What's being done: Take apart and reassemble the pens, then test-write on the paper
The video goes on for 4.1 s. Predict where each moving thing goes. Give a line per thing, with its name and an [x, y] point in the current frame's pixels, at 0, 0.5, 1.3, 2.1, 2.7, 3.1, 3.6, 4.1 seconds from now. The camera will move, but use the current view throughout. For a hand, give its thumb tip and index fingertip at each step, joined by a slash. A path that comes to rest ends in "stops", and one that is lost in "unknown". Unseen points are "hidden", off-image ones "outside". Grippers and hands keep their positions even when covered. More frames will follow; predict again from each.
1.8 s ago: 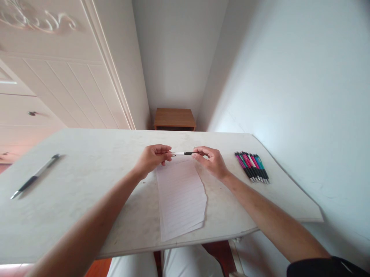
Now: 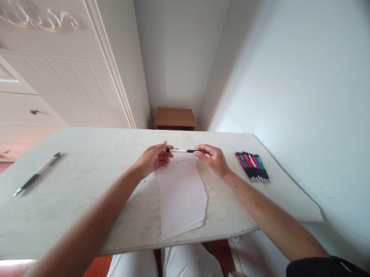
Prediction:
left hand: [169, 142]/[173, 149] [175, 151]/[173, 147] [170, 143]/[169, 144] [171, 143]/[172, 148] [172, 144]/[172, 145] [175, 148]/[174, 150] [171, 143]/[173, 149] [177, 151]/[176, 151]

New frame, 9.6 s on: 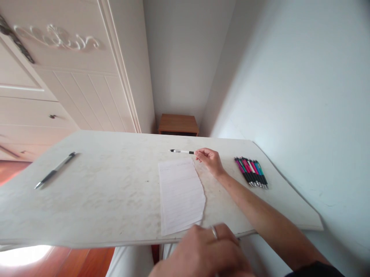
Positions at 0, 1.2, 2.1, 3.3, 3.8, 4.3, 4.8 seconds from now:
left hand: outside [169, 153]/[174, 149] [169, 154]/[170, 158] [169, 153]/[168, 153] stops

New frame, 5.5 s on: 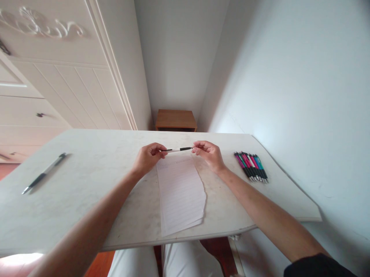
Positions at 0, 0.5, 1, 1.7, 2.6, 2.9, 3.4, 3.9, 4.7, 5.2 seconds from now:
left hand: [167, 153]/[165, 151] [169, 154]/[166, 152] [170, 154]/[167, 153] [170, 149]/[169, 150] [171, 155]/[171, 155] [174, 155]/[171, 150] [173, 157]/[170, 151] [170, 158]/[166, 156] [170, 149]/[171, 154] [172, 155]/[172, 158]

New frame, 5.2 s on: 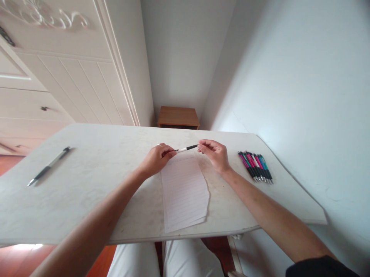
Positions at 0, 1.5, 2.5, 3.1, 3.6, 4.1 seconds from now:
white pen with black grip: [183, 149] [183, 145] [182, 148] [184, 148] [184, 151] [193, 134]
left hand: [175, 152]/[175, 155] [177, 149]/[172, 147] [171, 152]/[172, 150] [174, 150]/[175, 148] [174, 149]/[173, 147] [166, 137]/[170, 143]
right hand: [199, 146]/[199, 143] [199, 145]/[200, 142] [198, 148]/[197, 148] [201, 147]/[199, 148] [192, 156]/[189, 153] [197, 148]/[196, 149]

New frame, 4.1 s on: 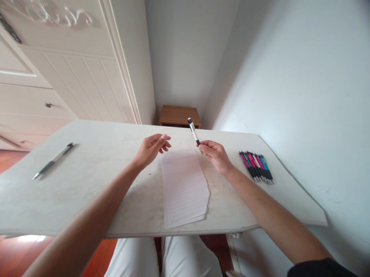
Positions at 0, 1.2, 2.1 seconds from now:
white pen with black grip: [194, 133] [200, 152] [208, 152]
left hand: [168, 135]/[171, 141] [167, 153]/[168, 153] [166, 152]/[167, 153]
right hand: [199, 147]/[197, 147] [199, 160]/[191, 148] [217, 134]/[213, 154]

